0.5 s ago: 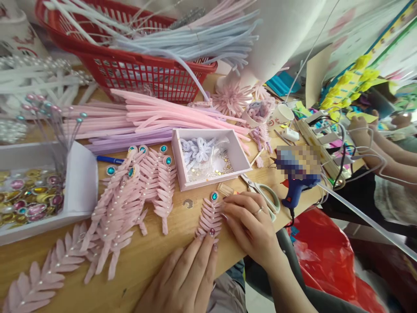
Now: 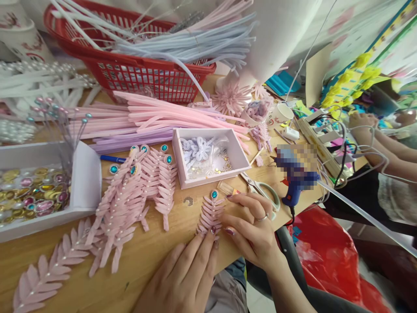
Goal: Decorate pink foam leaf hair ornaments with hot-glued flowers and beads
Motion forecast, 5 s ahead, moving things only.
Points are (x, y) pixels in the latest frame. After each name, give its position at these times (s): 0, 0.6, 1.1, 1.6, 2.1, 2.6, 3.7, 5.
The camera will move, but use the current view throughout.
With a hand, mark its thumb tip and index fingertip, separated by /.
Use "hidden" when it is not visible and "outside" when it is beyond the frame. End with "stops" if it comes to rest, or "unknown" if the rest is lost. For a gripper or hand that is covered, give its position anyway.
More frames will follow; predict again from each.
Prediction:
left hand: (204, 271)/(215, 248) (206, 269)/(216, 246) (205, 271)/(216, 247) (206, 271)/(216, 247) (205, 269)/(217, 246) (213, 274)/(219, 252) (217, 272)/(214, 241) (216, 268)/(215, 240)
right hand: (232, 220)/(218, 218) (231, 221)/(217, 221) (230, 222)/(216, 221) (231, 213)/(219, 210) (252, 210)/(243, 210) (290, 197)/(297, 206) (231, 215)/(217, 212) (232, 217)/(217, 216)

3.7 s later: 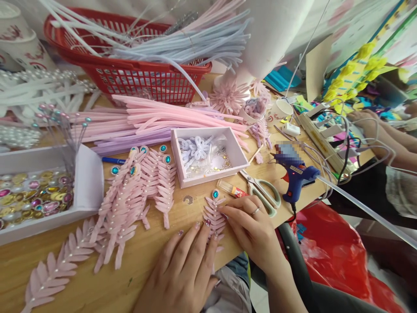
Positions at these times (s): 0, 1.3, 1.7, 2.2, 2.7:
blue hot glue gun: (298, 176) (298, 176) (298, 176) (298, 176) (316, 181)
left hand: (218, 268)/(214, 238) (216, 265)/(215, 237) (214, 264)/(214, 238) (217, 271)/(214, 241) (222, 277)/(224, 255)
right hand: (230, 212)/(216, 210) (231, 214)/(216, 213) (233, 217)/(219, 219) (289, 186)/(309, 188) (293, 174)/(288, 181)

